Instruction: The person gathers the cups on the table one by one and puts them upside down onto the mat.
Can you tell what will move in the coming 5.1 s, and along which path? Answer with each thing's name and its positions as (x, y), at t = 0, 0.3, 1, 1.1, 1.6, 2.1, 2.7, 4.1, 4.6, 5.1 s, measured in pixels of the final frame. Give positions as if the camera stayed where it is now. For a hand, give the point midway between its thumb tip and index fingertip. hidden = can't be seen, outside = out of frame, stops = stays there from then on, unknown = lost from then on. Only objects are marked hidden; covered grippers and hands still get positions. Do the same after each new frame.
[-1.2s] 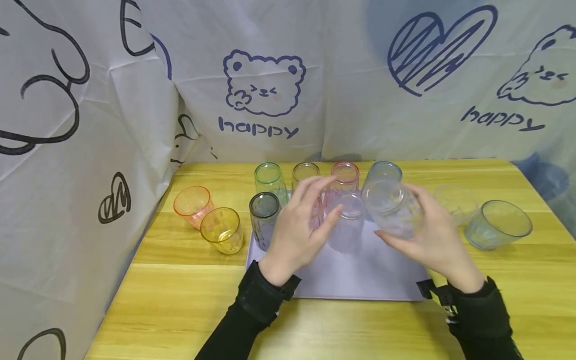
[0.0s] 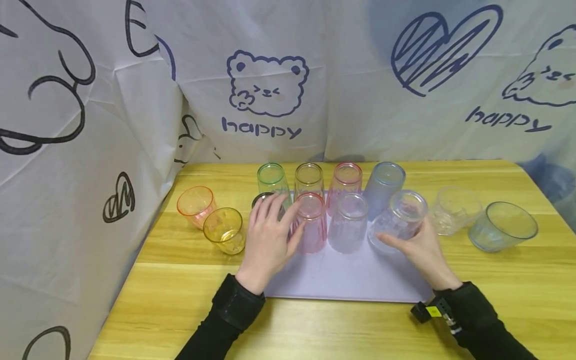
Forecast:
amber yellow glass: (225, 231) (225, 231) (225, 231) (225, 231) (225, 231) (225, 231) (225, 231) (225, 231) (225, 231) (218, 242)
left hand: (300, 210) (300, 212) (298, 214) (298, 214) (299, 214) (299, 214) (280, 213) (244, 224) (245, 222) (229, 228)
right hand: (380, 214) (377, 217) (386, 222) (386, 222) (387, 220) (390, 220) (403, 208) (277, 242) (268, 249) (261, 251)

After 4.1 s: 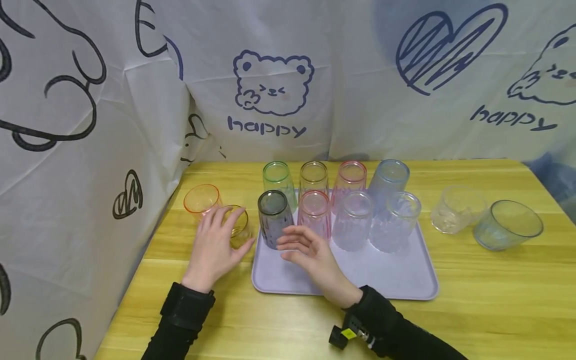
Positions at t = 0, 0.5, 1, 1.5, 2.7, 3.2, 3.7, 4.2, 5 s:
amber yellow glass: (234, 228) (234, 228) (228, 236) (227, 237) (229, 246) (245, 248) (265, 244) (285, 246) (291, 248)
left hand: (249, 222) (250, 219) (235, 226) (232, 230) (237, 241) (247, 243) (267, 240) (287, 242) (281, 242)
right hand: (282, 239) (273, 246) (267, 248) (266, 246) (274, 251) (283, 244) (291, 234) (295, 227) (300, 228)

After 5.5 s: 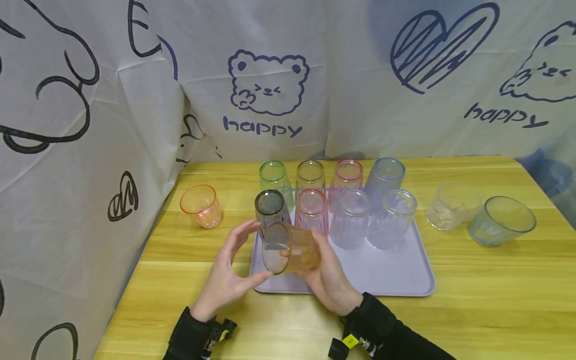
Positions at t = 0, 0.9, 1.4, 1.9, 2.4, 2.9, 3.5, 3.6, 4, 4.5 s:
amber yellow glass: (291, 249) (288, 252) (279, 254) (275, 257) (272, 260) stops
left hand: (262, 243) (247, 236) (245, 239) (247, 240) (252, 241) (255, 242) stops
right hand: (300, 227) (288, 234) (273, 242) (263, 249) (260, 252) (269, 254) (279, 258) stops

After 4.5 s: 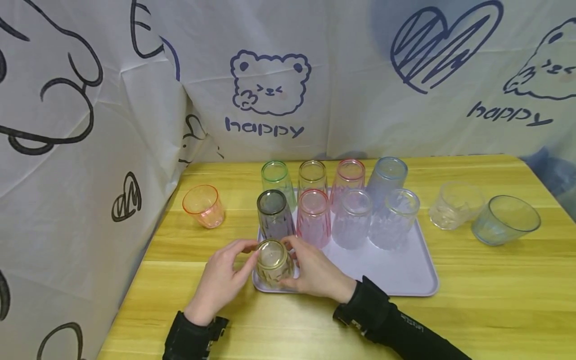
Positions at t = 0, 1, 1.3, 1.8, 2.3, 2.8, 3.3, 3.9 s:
right hand: (279, 259) (278, 259) (279, 259) (272, 246) (264, 227) (236, 221) (233, 218) (232, 218)

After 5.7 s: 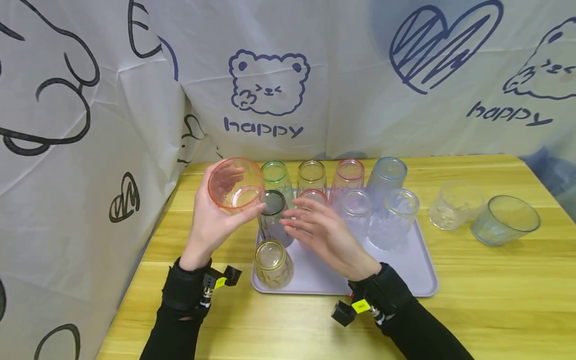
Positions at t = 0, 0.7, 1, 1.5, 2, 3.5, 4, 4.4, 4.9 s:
orange-pink glass: (237, 186) (291, 200) (307, 207) (326, 215) (327, 216) (336, 214) (348, 214) (349, 215) (343, 218)
left hand: (247, 185) (296, 199) (312, 206) (329, 214) (328, 213) (328, 216) (335, 218) (335, 219) (328, 221)
right hand: (295, 205) (318, 214) (320, 208) (331, 202) (339, 197) (362, 189) (365, 191) (360, 194) (350, 196)

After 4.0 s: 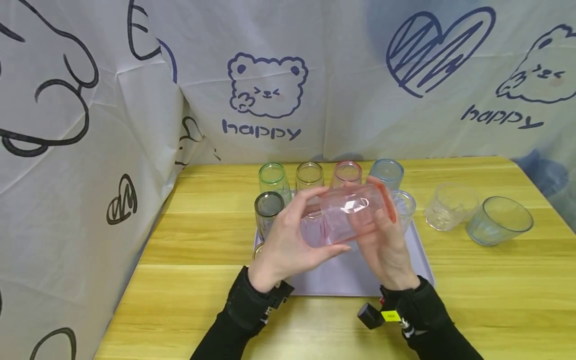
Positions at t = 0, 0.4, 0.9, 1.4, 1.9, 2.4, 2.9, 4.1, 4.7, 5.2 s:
orange-pink glass: (347, 214) (348, 216) (342, 219) (333, 230) (322, 256) (315, 263) stops
left hand: (334, 218) (334, 219) (327, 222) (298, 236) (280, 247) (277, 250) (280, 254) (273, 257) stops
right hand: (363, 192) (359, 195) (349, 197) (329, 220) (310, 246) (301, 253) (296, 256) (308, 259) stops

